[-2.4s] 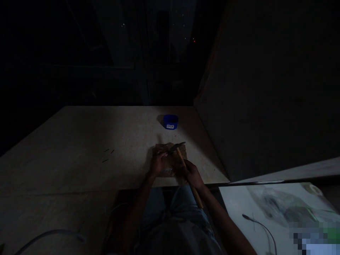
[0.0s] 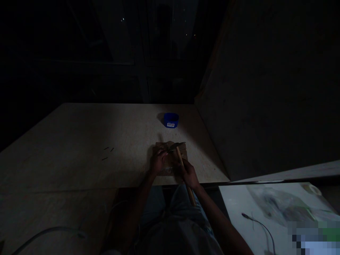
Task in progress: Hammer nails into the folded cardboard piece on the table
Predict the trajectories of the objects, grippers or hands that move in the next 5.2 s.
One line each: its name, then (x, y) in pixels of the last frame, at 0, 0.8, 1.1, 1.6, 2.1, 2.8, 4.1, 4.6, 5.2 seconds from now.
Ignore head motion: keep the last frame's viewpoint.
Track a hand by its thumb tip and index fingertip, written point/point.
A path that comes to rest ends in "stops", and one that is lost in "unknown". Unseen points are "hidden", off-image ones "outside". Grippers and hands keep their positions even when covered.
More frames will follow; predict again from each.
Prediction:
wooden-handled hammer: (184, 169) (181, 166) (180, 166) (180, 165) (180, 164) (186, 159) (192, 173) (186, 166) (184, 171)
small dark nail: (105, 158) (105, 158) (105, 158) (105, 158) (105, 158) (105, 158) (102, 160) (127, 156) (163, 150)
left hand: (166, 154)/(169, 153) (166, 155)/(169, 155) (166, 156)/(168, 157) (166, 155)/(168, 156) (166, 155)/(168, 156) (167, 155)/(168, 151) (103, 164)/(105, 159) (105, 158)/(108, 158) (163, 151)/(166, 151)
right hand: (180, 163)/(176, 160) (177, 165)/(173, 160) (175, 165)/(171, 161) (176, 164)/(171, 159) (176, 165)/(172, 163) (184, 151)/(182, 154) (191, 164)/(189, 164) (184, 156)/(182, 155) (183, 161)/(182, 162)

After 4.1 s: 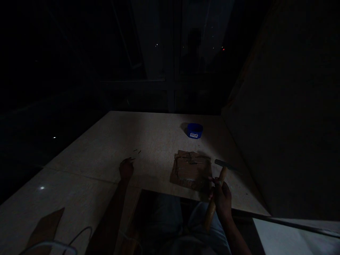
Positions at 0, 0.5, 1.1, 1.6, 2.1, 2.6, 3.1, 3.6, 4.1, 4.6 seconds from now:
wooden-handled hammer: (217, 190) (210, 181) (207, 186) (209, 186) (210, 184) (211, 182) (211, 185) (211, 183) (211, 177) (205, 175)
small dark nail: (132, 159) (152, 159) (186, 159) (190, 162) (192, 161) (192, 160) (192, 160) (191, 159) hidden hidden
left hand: (132, 163)/(134, 159) (134, 158)/(137, 158) (185, 160)/(188, 161) (188, 162)/(191, 161) (188, 162)/(192, 162) (187, 162)/(191, 159) stops
right hand: (216, 180)/(214, 179) (208, 169)/(205, 168) (207, 175)/(205, 175) (210, 174)/(207, 174) unknown

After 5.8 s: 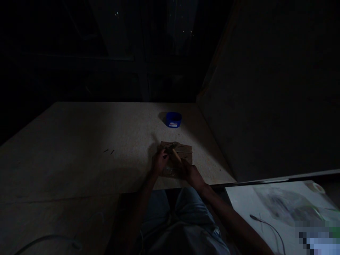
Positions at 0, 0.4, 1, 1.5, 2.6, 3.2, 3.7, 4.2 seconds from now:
wooden-handled hammer: (184, 167) (192, 174) (195, 174) (183, 175) (192, 179) stops
small dark nail: (112, 152) (112, 152) (112, 152) (109, 154) (163, 152) (169, 152) stops
left hand: (168, 155)/(168, 150) (170, 155)/(168, 148) (122, 154)/(121, 149) (111, 154)/(112, 153) (165, 150)/(164, 150) (168, 152)/(169, 149) (168, 153)/(171, 152) (169, 154)/(172, 152)
right hand: (180, 166)/(176, 160) (188, 168)/(184, 163) (192, 170)/(188, 165) (180, 175)/(176, 168) (188, 173)/(184, 168) (188, 176)/(186, 171) stops

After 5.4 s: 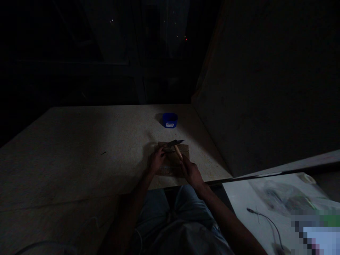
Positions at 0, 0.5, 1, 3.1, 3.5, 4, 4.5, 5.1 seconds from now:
wooden-handled hammer: (185, 166) (180, 166) (180, 166) (191, 169) (200, 172) (209, 191) (214, 193) (191, 185)
folded cardboard piece: (173, 159) (173, 160) (172, 159) (172, 159) (172, 158) (181, 156) (190, 153) (190, 155)
left hand: (165, 155)/(166, 146) (164, 156)/(165, 151) (164, 155)/(165, 150) (172, 153)/(172, 147) (156, 162)/(150, 157) unknown
right hand: (180, 162)/(177, 157) (177, 167)/(174, 159) (176, 165)/(173, 158) (189, 161)/(187, 162) (197, 165)/(195, 161) (204, 182)/(203, 183) (211, 190)/(205, 188) (188, 184)/(182, 179)

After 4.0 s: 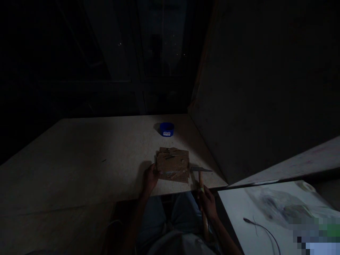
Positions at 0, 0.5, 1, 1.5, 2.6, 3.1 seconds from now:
wooden-handled hammer: (203, 198) (206, 201) (181, 193) (168, 193) (158, 171) (163, 166)
folded cardboard piece: (177, 163) (185, 161) (185, 163) (185, 163) (186, 159) (192, 156)
right hand: (198, 189)/(198, 191) (204, 197)/(200, 195) (181, 190)/(177, 185) (167, 185)/(164, 187) (185, 171)/(183, 162) (191, 168)/(189, 159)

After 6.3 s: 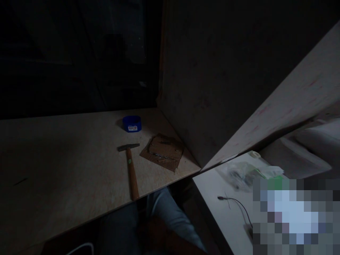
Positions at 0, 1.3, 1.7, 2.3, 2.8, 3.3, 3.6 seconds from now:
folded cardboard piece: (164, 152) (164, 152) (167, 153) (164, 152) (95, 176) (41, 219) (31, 226)
right hand: (142, 240)/(144, 240) (162, 192)/(157, 195) (179, 149)/(176, 148) (180, 151)/(178, 150) (118, 165)/(116, 158) (68, 192)/(70, 185) (39, 203)/(24, 202)

